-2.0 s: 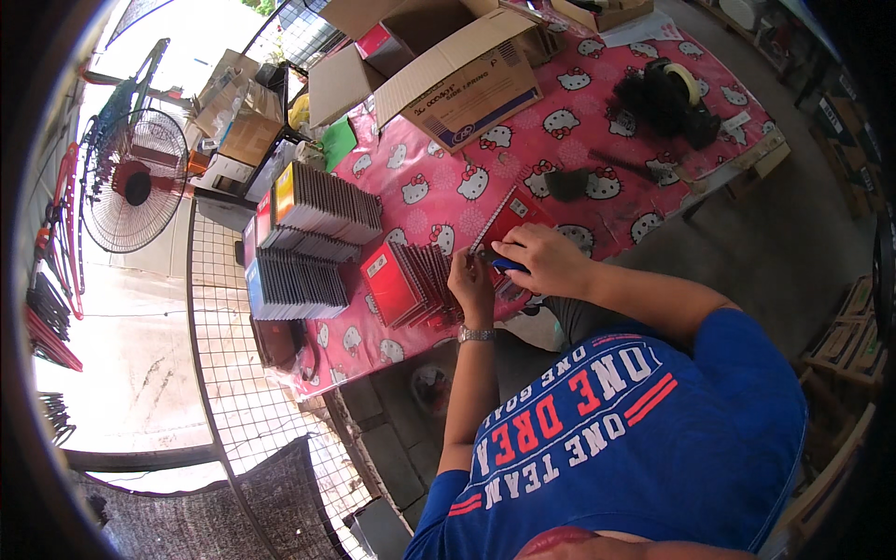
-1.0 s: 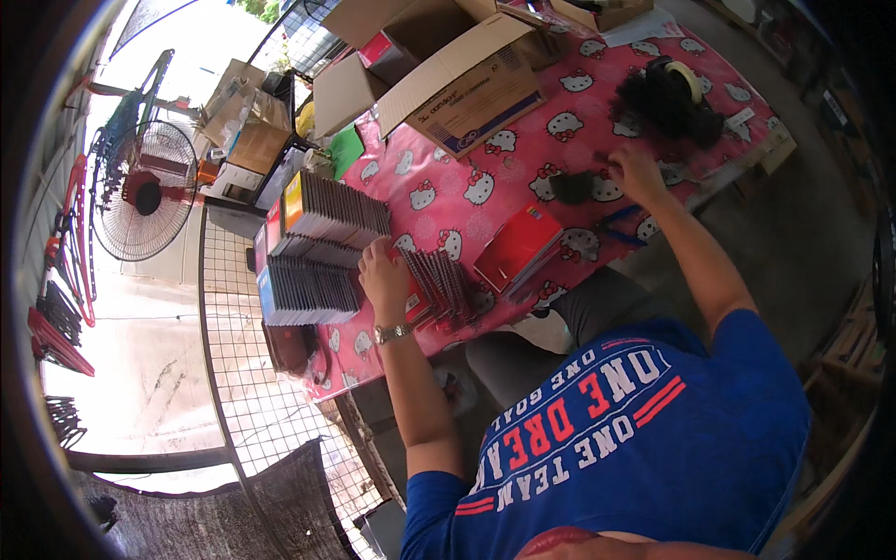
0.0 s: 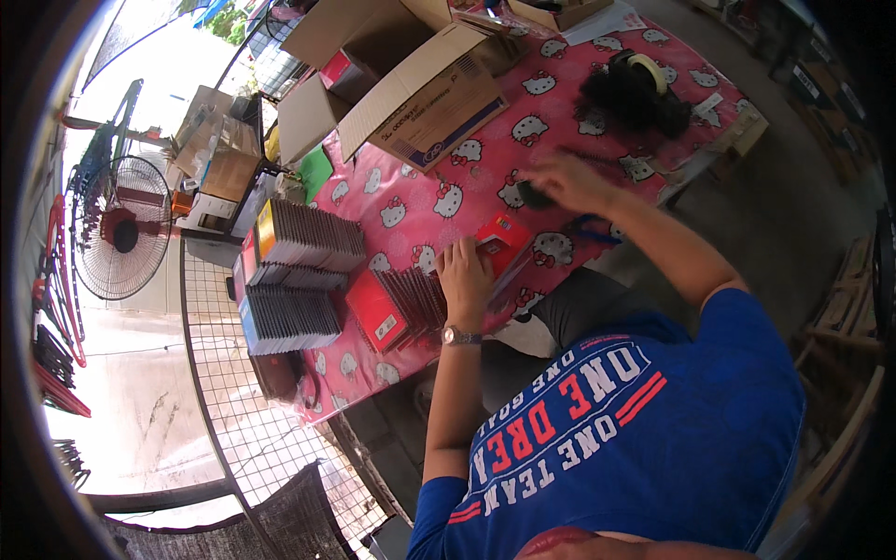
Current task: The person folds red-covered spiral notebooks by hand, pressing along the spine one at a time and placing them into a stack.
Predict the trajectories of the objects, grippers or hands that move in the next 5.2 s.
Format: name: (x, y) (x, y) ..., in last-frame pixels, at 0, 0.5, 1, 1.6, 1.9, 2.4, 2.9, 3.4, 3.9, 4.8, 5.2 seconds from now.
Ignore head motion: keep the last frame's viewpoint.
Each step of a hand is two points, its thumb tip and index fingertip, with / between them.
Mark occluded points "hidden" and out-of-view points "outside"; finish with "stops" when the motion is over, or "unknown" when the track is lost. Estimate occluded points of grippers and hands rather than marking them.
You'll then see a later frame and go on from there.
blue-handled pliers: (594, 230) (594, 230) (594, 230) (594, 230) (594, 230) (594, 230) (594, 230) (594, 230) (570, 247) (465, 273) (483, 289)
dark green pressing block: (533, 193) (533, 193) (533, 193) (508, 211) (506, 231) (494, 227) (475, 227) (516, 172) (536, 181) stops
red spiral notebook: (494, 252) (497, 257) (498, 251) (498, 251) (498, 249) (493, 250) (493, 248) (492, 241) (490, 243) (484, 237) (475, 235)
left hand: (479, 252)/(472, 240) (484, 249)/(478, 240) (499, 252)/(494, 237) (492, 266)/(483, 250) (496, 262)/(486, 244) (495, 259)/(478, 242) (478, 255)/(459, 247) (463, 249)/(456, 248) (460, 252)/(451, 250) (456, 259)/(451, 252) (449, 266)/(441, 257)
right hand: (542, 188)/(525, 179) (509, 234)/(488, 231) (505, 238)/(492, 214) (513, 208)/(506, 200) (510, 235)/(500, 237) (501, 230)/(488, 234) (482, 235)/(473, 238) (512, 190)/(505, 169) (594, 240)/(585, 207) (490, 282)/(478, 246) (485, 277)/(479, 275)

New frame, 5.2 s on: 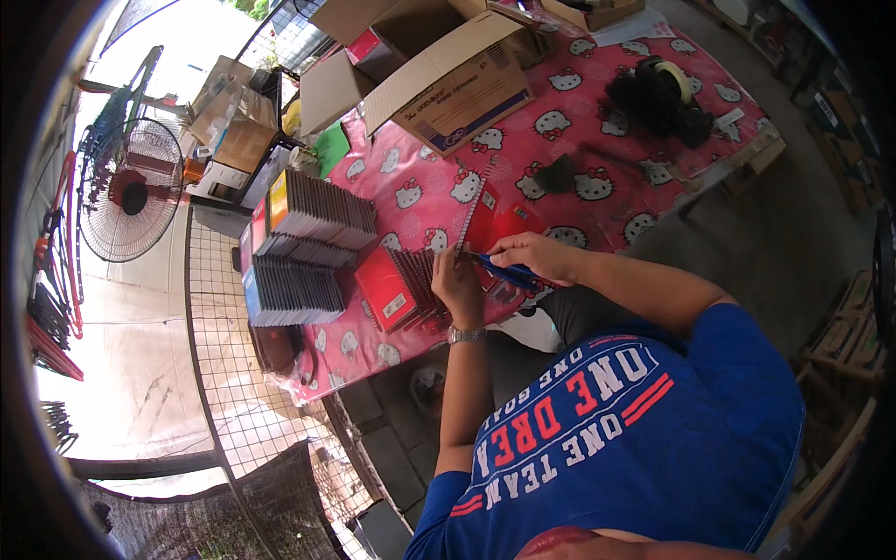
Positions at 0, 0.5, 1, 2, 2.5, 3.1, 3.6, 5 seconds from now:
blue-handled pliers: (507, 272) (602, 234) (614, 215) (614, 215) (614, 215) (614, 215) (614, 215) hidden
dark green pressing block: (556, 175) (556, 175) (556, 175) (556, 175) (556, 175) (548, 181) (523, 221) (482, 220)
red spiral notebook: (487, 224) (373, 293) stops
red spiral notebook: (521, 224) (521, 224) (505, 238) (511, 238) (517, 236) (515, 234) (513, 239) (502, 237)
left hand: (458, 254)/(452, 244) (364, 321)/(354, 324) (523, 259)/(517, 242) (502, 247)/(491, 241) (512, 245)/(507, 230) (501, 256)/(491, 245) (506, 257)/(495, 241) (480, 247)/(466, 240)
right hand: (495, 266)/(489, 265) (594, 212)/(596, 191) (595, 149)/(599, 142) (526, 229)/(515, 225) (526, 230)/(514, 215) (552, 197)/(545, 173) (527, 238)/(510, 237) (485, 228)/(480, 225)

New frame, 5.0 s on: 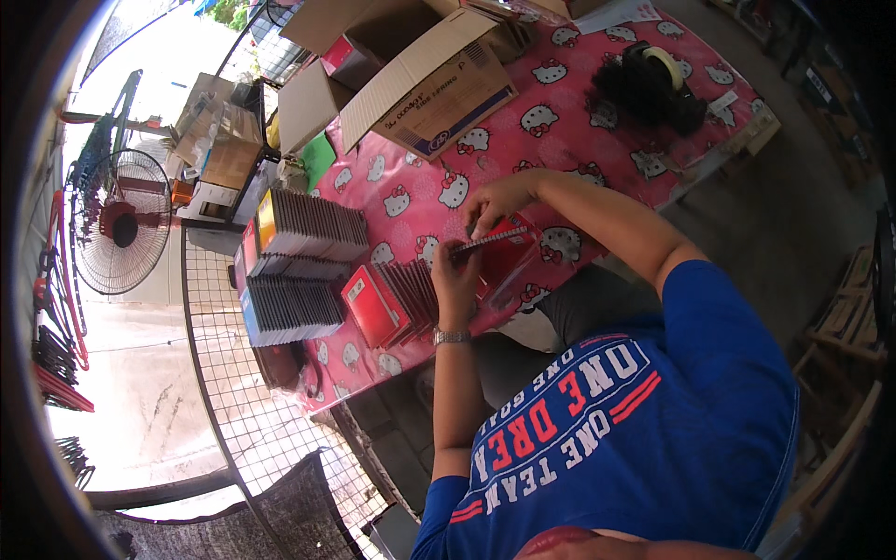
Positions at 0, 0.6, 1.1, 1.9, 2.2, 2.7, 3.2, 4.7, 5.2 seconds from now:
blue-handled pliers: hidden (591, 236) (464, 312) (491, 337) (580, 235) (601, 239) stops
dark green pressing block: (475, 225) (546, 176) stops
red spiral notebook: (496, 244) (494, 243) (492, 240) (459, 233) (366, 304) stops
left hand: (475, 251)/(461, 244) (465, 257)/(457, 255) (467, 263)/(462, 259) (441, 275)/(432, 259) (334, 273)/(327, 262) (511, 254)/(503, 239) (487, 262)/(485, 249) (497, 245)/(491, 240) (496, 251)/(493, 246)
right hand: (479, 233)/(474, 228) (596, 242)/(595, 208) (504, 294)/(486, 261) (501, 290)/(478, 269) (581, 239)/(571, 210) (590, 164)/(592, 151) (544, 202)/(529, 193) (527, 235)/(508, 231) (535, 244)/(513, 247)

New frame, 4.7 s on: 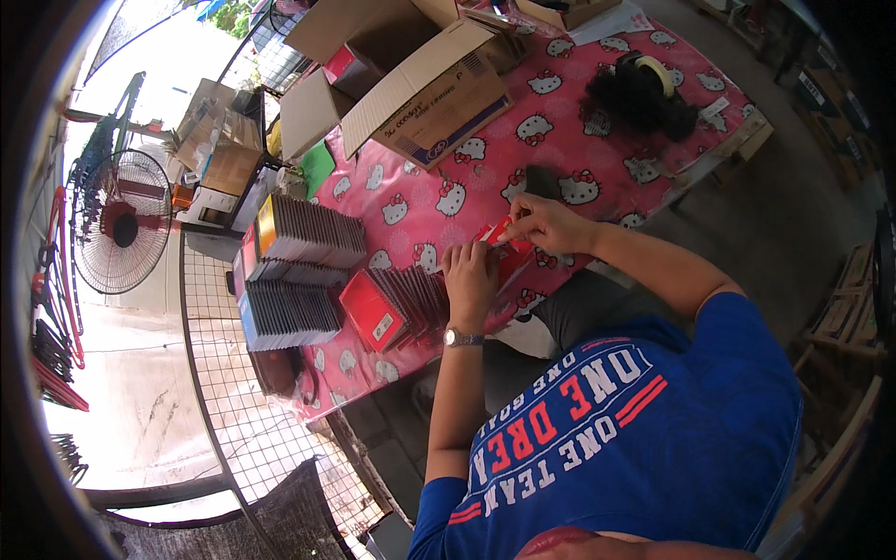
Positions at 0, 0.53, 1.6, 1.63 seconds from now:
dark green pressing block: (540, 182) (540, 182) (517, 236) (522, 230)
left hand: (492, 253)/(486, 247) (491, 258)/(488, 253) (501, 267)/(491, 251) (504, 267)/(494, 250)

